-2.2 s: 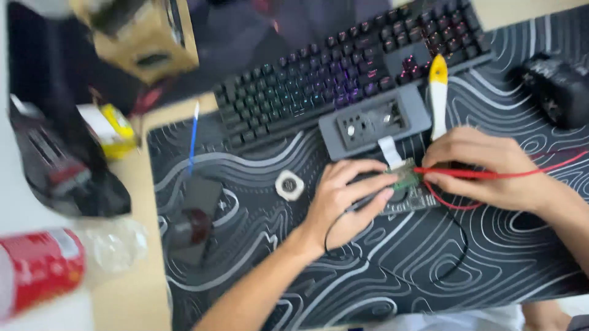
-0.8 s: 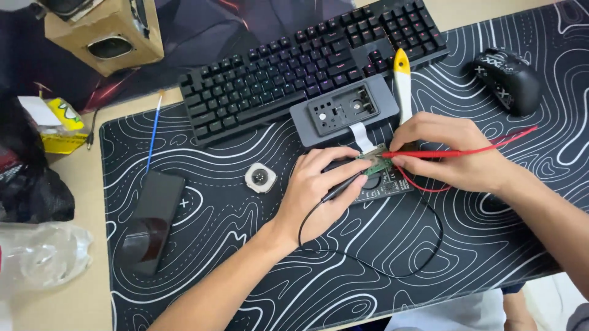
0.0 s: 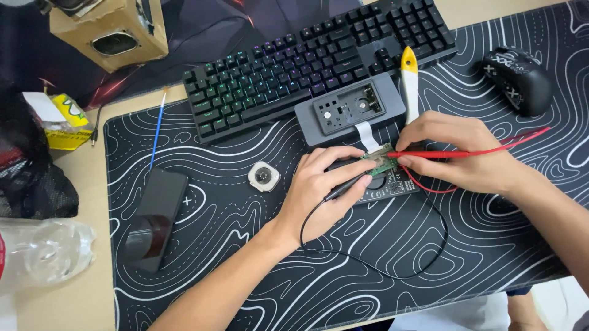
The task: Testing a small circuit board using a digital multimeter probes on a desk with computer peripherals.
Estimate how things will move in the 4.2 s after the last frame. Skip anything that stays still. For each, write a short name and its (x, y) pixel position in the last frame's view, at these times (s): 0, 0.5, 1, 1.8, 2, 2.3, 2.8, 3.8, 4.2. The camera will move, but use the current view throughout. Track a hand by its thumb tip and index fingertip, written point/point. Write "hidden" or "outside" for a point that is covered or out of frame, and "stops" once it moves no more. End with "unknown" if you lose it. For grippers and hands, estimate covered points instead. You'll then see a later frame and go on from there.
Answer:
red multimeter probe: (429, 154) (439, 150) (436, 152) (437, 154) (436, 154) (435, 153) (434, 153) (436, 156) (428, 176)
right hand: (403, 164)/(397, 153) (411, 159)/(408, 147) (409, 158)/(408, 149) (409, 157)/(407, 149) (408, 157)/(405, 149) (407, 157)/(404, 149) (406, 157)/(403, 148) (412, 164)/(405, 153) (405, 192)/(396, 181)

